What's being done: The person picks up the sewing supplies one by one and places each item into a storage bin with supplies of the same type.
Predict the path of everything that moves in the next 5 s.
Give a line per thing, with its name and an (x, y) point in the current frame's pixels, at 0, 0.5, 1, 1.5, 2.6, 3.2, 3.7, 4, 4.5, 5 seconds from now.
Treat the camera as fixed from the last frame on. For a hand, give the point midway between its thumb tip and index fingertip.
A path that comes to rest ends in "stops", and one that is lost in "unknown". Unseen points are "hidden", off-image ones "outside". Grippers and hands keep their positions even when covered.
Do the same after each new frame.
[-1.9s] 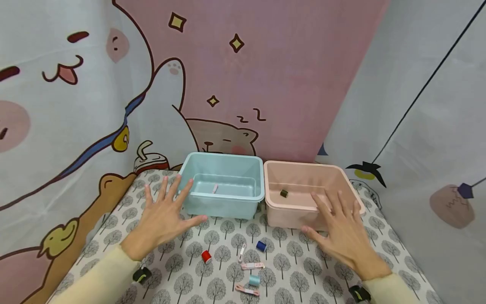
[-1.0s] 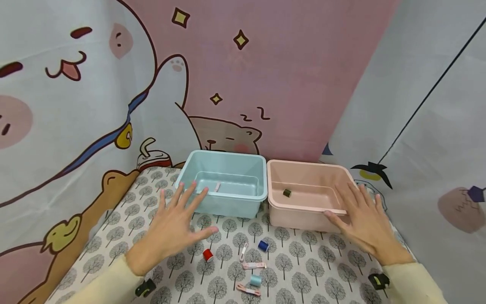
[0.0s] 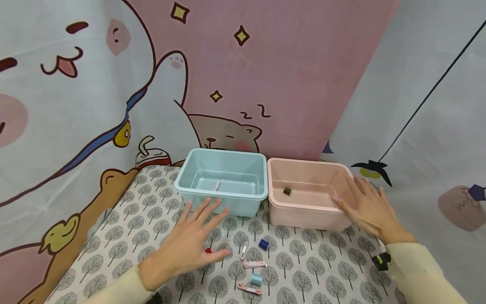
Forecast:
narrow pink sewing clip: (250, 289) (250, 289) (250, 289) (250, 289) (250, 287) (248, 263) (243, 226) (240, 207) (237, 178) (236, 160)
left hand: (236, 230) (246, 248) (249, 278) (250, 287) (252, 289) (251, 264) (244, 229) (240, 210) (236, 182) (237, 162)

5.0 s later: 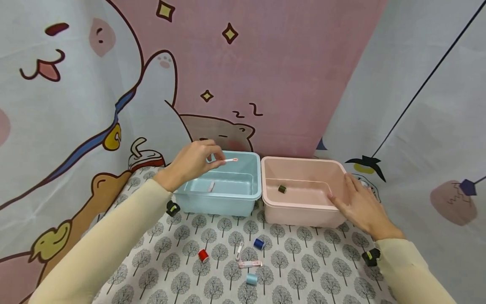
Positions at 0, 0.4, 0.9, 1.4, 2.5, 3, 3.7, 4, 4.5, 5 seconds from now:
narrow pink sewing clip: (229, 160) (230, 151) (229, 159) (228, 186) stops
left hand: (230, 163) (231, 154) (231, 152) (228, 160) (241, 212) (251, 242) (259, 274) (260, 279) (261, 282) (261, 283)

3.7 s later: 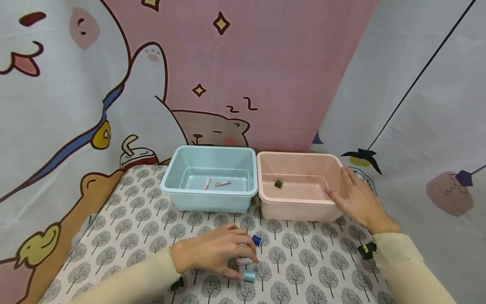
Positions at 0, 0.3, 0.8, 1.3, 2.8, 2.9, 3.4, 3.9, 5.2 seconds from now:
light blue thread spool: (250, 276) (250, 276) (250, 276) (250, 276) (260, 253) (259, 249) (261, 233) (262, 214) (268, 168)
left hand: (256, 273) (258, 278) (258, 281) (259, 282) (267, 257) (267, 255) (269, 237) (270, 217) (275, 171)

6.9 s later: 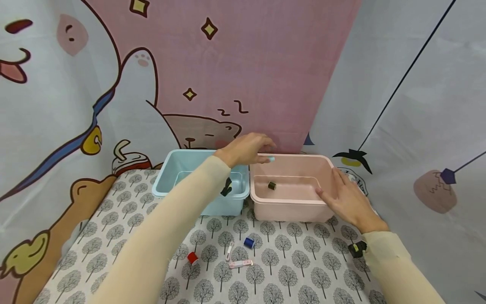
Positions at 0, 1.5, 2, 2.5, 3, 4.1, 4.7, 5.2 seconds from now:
light blue thread spool: (271, 159) (260, 184) stops
left hand: (278, 155) (275, 172) (272, 189) (265, 223) (254, 248) (247, 264) stops

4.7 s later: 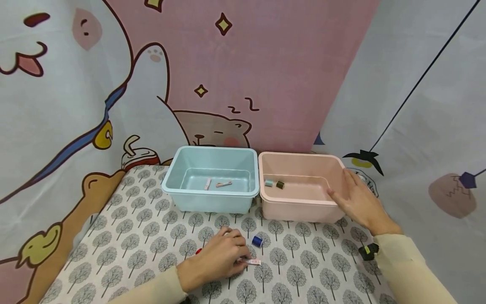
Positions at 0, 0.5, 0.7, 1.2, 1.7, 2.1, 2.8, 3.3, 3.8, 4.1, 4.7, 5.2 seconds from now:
wide pink patterned sewing clip: (249, 261) (249, 261) (249, 260) (250, 254) (250, 241) (247, 232) (242, 207) (238, 180) (237, 164) (236, 156) (233, 146) (231, 145)
left hand: (255, 263) (254, 263) (254, 262) (255, 256) (254, 243) (253, 234) (247, 211) (243, 183) (241, 166) (239, 158) (236, 148) (234, 146)

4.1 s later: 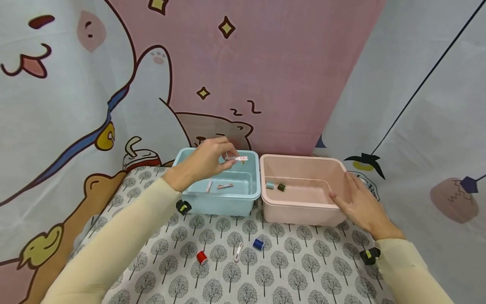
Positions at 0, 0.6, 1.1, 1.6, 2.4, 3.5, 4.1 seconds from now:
wide pink patterned sewing clip: (238, 158) (235, 149) (233, 147) (234, 182) stops
left hand: (241, 160) (238, 150) (236, 148) (240, 147) (237, 162) (227, 218) (220, 250)

